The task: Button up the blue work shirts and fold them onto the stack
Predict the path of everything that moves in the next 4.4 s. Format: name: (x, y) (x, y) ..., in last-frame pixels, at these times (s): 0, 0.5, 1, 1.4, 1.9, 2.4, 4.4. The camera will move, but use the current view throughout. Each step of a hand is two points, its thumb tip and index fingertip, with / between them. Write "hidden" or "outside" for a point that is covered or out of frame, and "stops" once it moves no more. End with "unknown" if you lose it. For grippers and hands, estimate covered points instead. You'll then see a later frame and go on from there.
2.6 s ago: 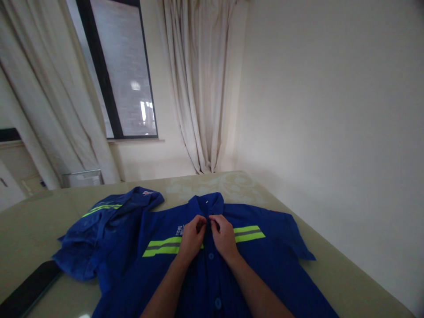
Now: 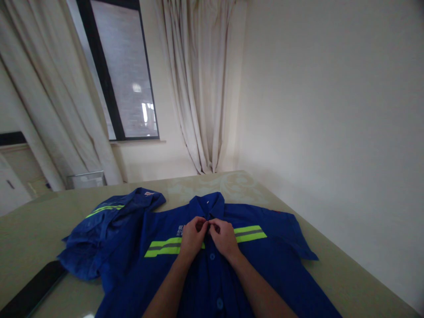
blue work shirt with wide reflective stripes: (211, 261) (211, 260) (212, 261) (211, 260) (216, 256) (222, 259) (210, 266)
left hand: (207, 222)/(208, 223) (207, 220)/(208, 222) (208, 225)/(211, 219) (201, 225)/(207, 220) (197, 235)/(197, 223) (124, 248)/(120, 248) (185, 270)/(184, 244)
right hand: (211, 225)/(205, 224) (209, 224)/(206, 223) (214, 218)/(211, 222) (218, 217)/(214, 210) (212, 217)/(215, 208) (216, 215)/(218, 207) (268, 221)/(276, 220)

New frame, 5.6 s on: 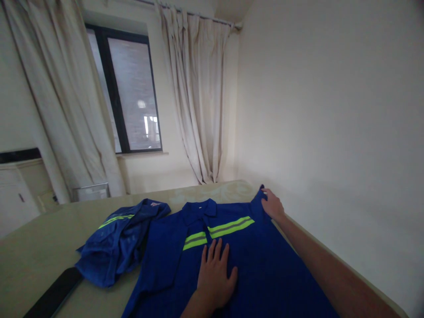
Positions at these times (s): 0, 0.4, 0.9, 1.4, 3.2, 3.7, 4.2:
blue work shirt with wide reflective stripes: (222, 261) (220, 264) (215, 265) (216, 255) hidden (223, 246) (220, 263)
left hand: (236, 267)/(229, 244) (209, 256)/(219, 240) unknown
right hand: (260, 199)/(259, 190) (234, 235)/(235, 221) (235, 228)/(238, 216) (235, 223)/(238, 212) unknown

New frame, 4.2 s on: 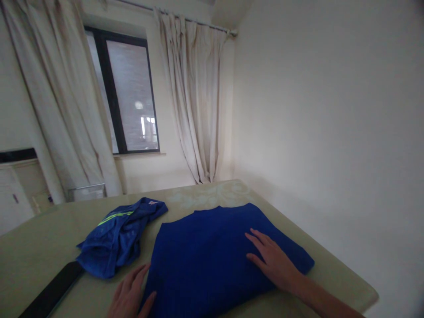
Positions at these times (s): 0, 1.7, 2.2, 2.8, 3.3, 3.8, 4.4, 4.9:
blue work shirt with wide reflective stripes: (215, 256) (213, 257) (235, 249) (238, 260) (241, 246) (231, 201) (237, 194) (237, 194)
blue work shirt with narrow reflective stripes: (118, 236) (118, 236) (118, 236) (118, 236) (118, 236) (118, 234) (199, 256) (188, 267)
right hand: (248, 256)/(245, 235) (214, 221)/(199, 229) unknown

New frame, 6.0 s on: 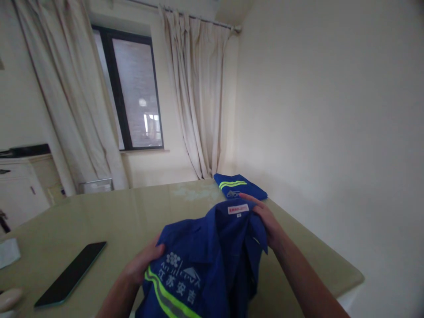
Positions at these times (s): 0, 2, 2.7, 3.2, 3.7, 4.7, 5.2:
blue work shirt with narrow reflective stripes: (207, 265) (197, 246) (186, 216) (183, 257) (184, 254) (202, 236) (215, 247)
left hand: (166, 245)/(180, 229) (160, 226)/(160, 221) (175, 247)/(176, 243) (131, 261)/(133, 275) (160, 223)/(163, 218) (152, 234)/(165, 238) (185, 229)/(189, 236)
right hand: (242, 209)/(238, 199) (220, 214)/(217, 203) (219, 229)/(216, 223) (243, 228)/(240, 229) (224, 217)/(219, 214) (232, 233)/(232, 236) (217, 211)/(215, 207)

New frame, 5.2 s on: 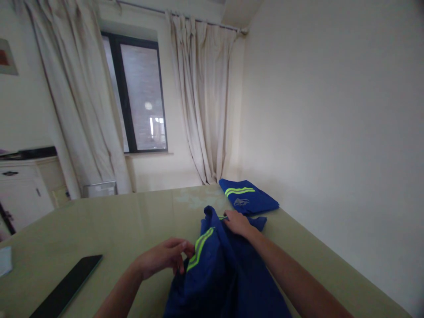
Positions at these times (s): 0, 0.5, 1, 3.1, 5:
blue work shirt with narrow reflective stripes: (222, 265) (239, 264) (213, 252) (204, 238) (199, 229)
left hand: (189, 244)/(192, 251) (239, 311)/(232, 260) (169, 219)/(169, 208) (162, 207)/(164, 201) (209, 254)/(213, 257)
right hand: (223, 221)/(220, 216) (217, 232)/(216, 231) (230, 198)/(229, 184) (220, 233)/(221, 241) (244, 219)/(237, 224)

